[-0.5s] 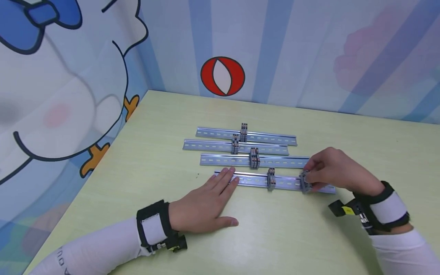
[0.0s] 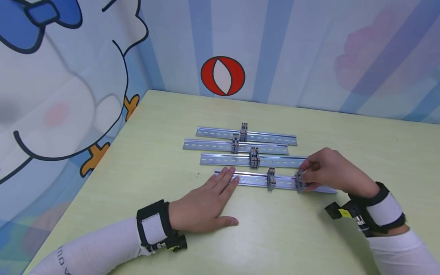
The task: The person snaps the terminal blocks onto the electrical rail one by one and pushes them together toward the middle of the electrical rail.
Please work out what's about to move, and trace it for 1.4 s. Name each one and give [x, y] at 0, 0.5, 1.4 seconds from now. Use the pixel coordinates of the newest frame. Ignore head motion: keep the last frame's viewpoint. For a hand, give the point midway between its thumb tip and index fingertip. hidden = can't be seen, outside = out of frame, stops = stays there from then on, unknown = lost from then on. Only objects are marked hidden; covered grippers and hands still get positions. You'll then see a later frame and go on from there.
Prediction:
gray terminal block: [300, 182] [297, 181] [290, 180]
right hand: [294, 172] [291, 173] [284, 176]

